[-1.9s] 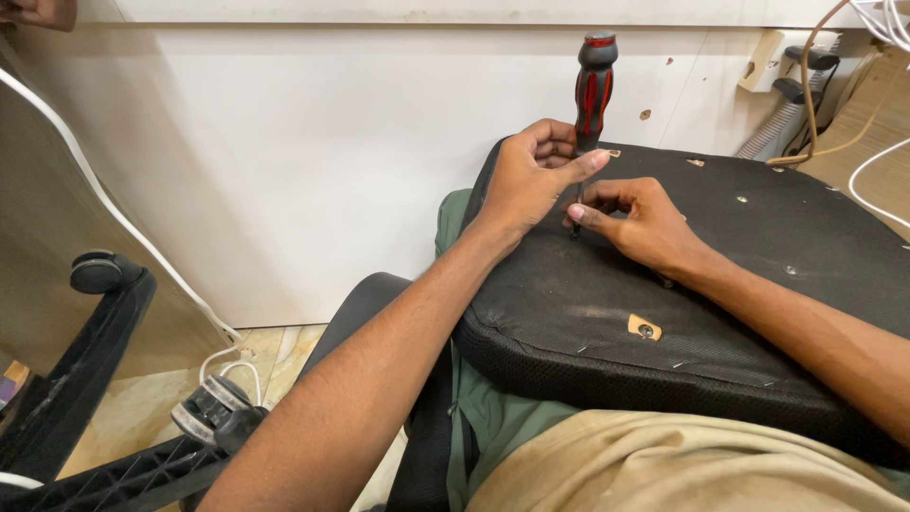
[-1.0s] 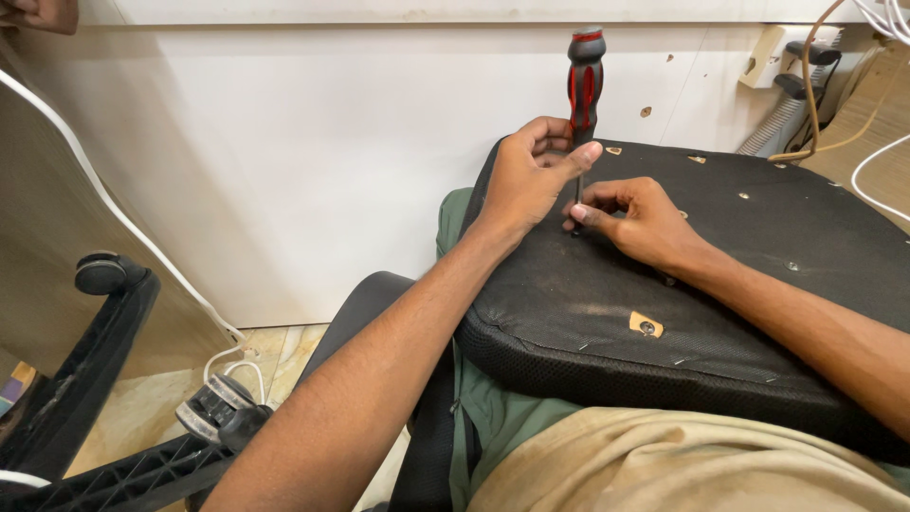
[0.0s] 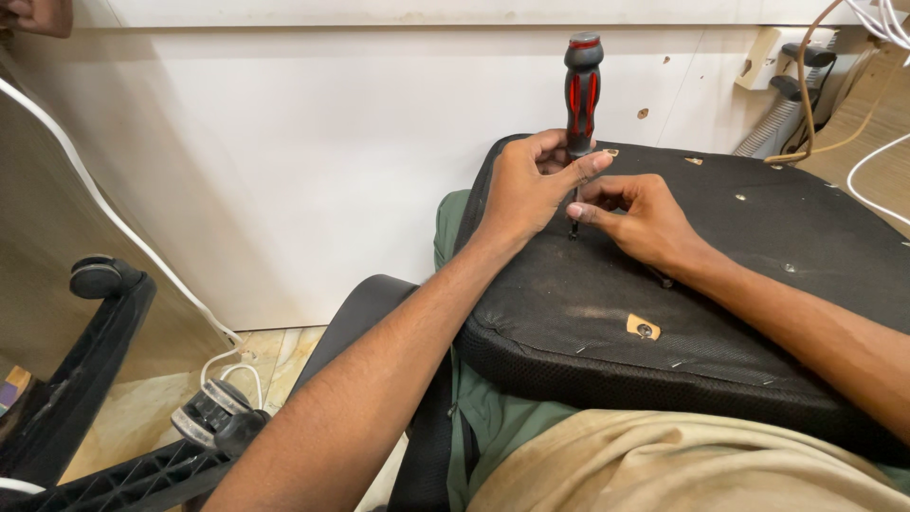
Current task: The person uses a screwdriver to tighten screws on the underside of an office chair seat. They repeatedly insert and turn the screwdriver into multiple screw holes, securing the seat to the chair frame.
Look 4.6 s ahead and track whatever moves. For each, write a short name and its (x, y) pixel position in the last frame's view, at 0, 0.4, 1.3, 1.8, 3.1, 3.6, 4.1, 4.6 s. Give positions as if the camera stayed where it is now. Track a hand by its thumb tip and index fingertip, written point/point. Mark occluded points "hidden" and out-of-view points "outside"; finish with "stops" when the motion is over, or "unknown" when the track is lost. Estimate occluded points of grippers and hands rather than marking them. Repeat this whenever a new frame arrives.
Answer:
red and black screwdriver: (580, 127) (598, 125) (580, 127) (574, 124) (595, 122) (612, 123) (608, 120) (601, 121)
left hand: (605, 161)/(590, 159) (590, 149)/(596, 140) (596, 152)/(569, 145) (592, 148)/(573, 148) (608, 151)/(587, 137) (601, 146)/(605, 135) (602, 146)/(598, 140) (605, 150)/(586, 139)
right hand: (571, 211)/(569, 207) (575, 207)/(567, 215) (558, 231)/(583, 190) (611, 192)/(647, 232) (576, 208)/(573, 211) (581, 211)/(575, 212) (579, 207)/(572, 204) (576, 203)/(572, 208)

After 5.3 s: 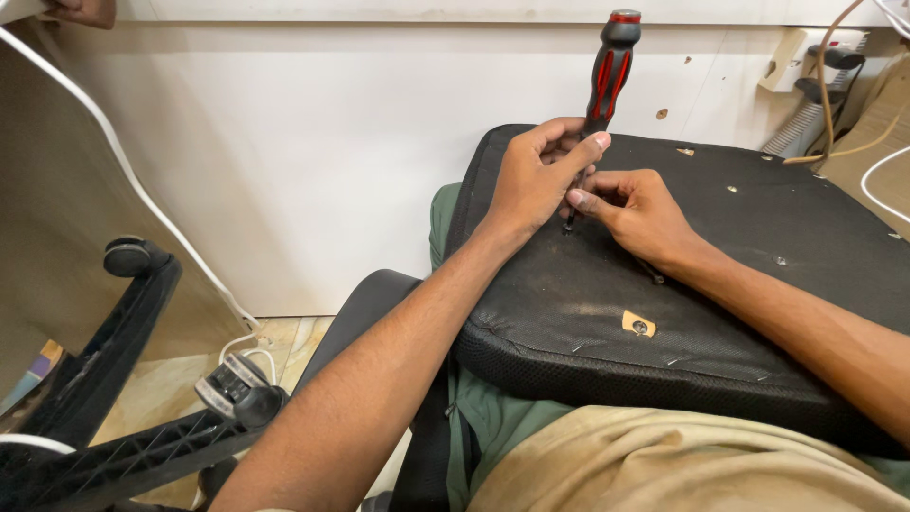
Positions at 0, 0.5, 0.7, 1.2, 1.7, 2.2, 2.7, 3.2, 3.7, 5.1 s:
red and black screwdriver: (599, 112) (560, 119) (562, 119) (569, 118) (581, 119) (577, 117) (572, 118) (574, 115) (588, 115) (632, 116)
small dark screw: (567, 229) (543, 237) (541, 239) (545, 237) (548, 234) (548, 231) (557, 229) (567, 228) (579, 227) (596, 226)
left hand: (601, 141)/(599, 136) (579, 149)/(554, 139) (564, 140)/(559, 132) (583, 152)/(554, 138) (578, 145)/(569, 140) (580, 149)/(575, 125) (593, 149)/(574, 134) (590, 137)/(578, 132) (610, 141)/(582, 138) (630, 137)/(625, 134)
right hand: (571, 196)/(564, 208) (543, 214)/(541, 219) (539, 215)/(537, 222) (548, 212)/(544, 215) (553, 211)/(552, 219) (552, 213)/(551, 218) (557, 208)/(550, 209) (564, 211)/(561, 214) (575, 208)/(576, 216) (596, 211)/(595, 201)

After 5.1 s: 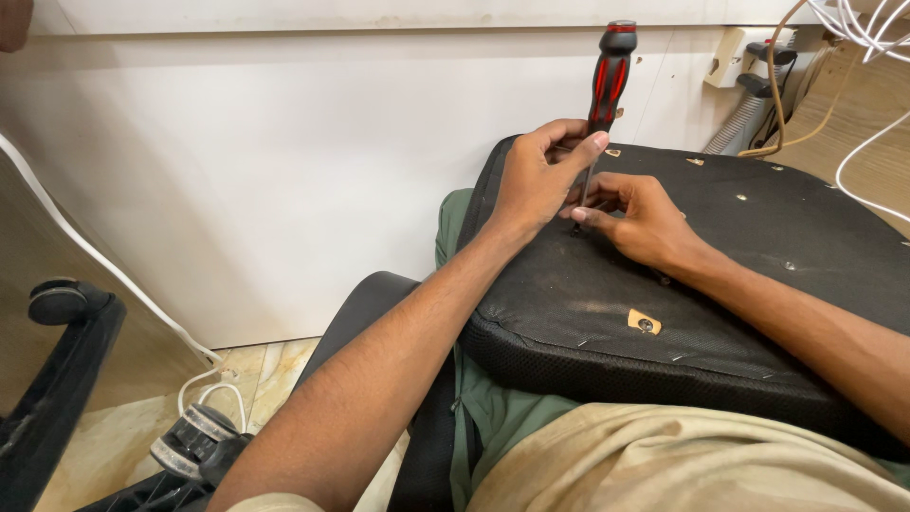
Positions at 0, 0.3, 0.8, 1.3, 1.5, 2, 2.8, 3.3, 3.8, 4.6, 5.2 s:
red and black screwdriver: (601, 119) (604, 120) (600, 119) (599, 121) (601, 121) (600, 121) (598, 121) (599, 120) (599, 122) (599, 120) (622, 125)
left hand: (602, 141)/(595, 137) (597, 142)/(594, 137) (594, 143)/(595, 140) (600, 147)/(595, 133) (602, 151)/(597, 139) (602, 145)/(598, 135) (615, 156)/(596, 134) (610, 153)/(592, 133) (612, 162)/(589, 140) (603, 146)/(596, 129) (599, 142)/(611, 134)

